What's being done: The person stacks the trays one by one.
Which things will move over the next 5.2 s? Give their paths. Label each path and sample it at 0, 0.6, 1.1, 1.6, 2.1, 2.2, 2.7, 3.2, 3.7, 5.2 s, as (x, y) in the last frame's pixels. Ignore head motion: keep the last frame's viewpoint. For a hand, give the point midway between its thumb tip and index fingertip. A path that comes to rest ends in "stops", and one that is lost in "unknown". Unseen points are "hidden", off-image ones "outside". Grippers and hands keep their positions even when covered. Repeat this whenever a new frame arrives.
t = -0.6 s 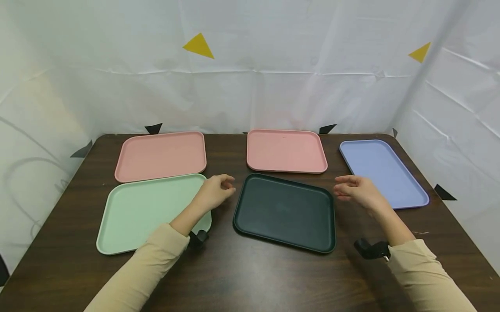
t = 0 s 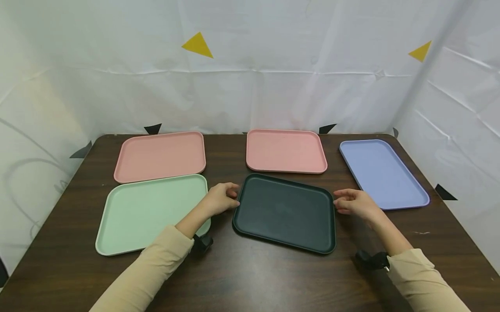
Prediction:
dark green tray: (284, 213) (284, 213) (285, 213) (282, 208) (278, 205) stops
left hand: (242, 193) (244, 195) (244, 192) (239, 190) (233, 193) (233, 194) (232, 195) (231, 195) (231, 197) (241, 152)
right hand: (333, 196) (330, 201) (330, 201) (326, 192) (319, 185) (318, 186) (316, 188) (313, 188) (314, 188) (333, 153)

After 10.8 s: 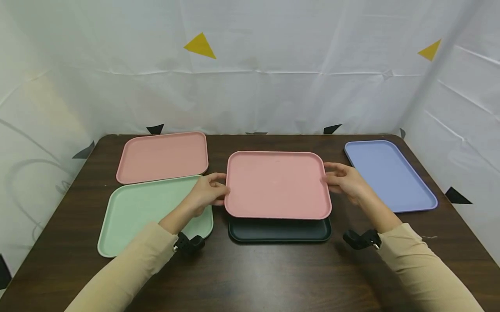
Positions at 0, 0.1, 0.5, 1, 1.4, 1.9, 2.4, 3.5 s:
pink tray: (277, 184) (278, 186) (278, 190) (278, 197) (279, 200) (279, 203) stops
right hand: (321, 170) (321, 171) (321, 175) (320, 182) (320, 185) (321, 187) stops

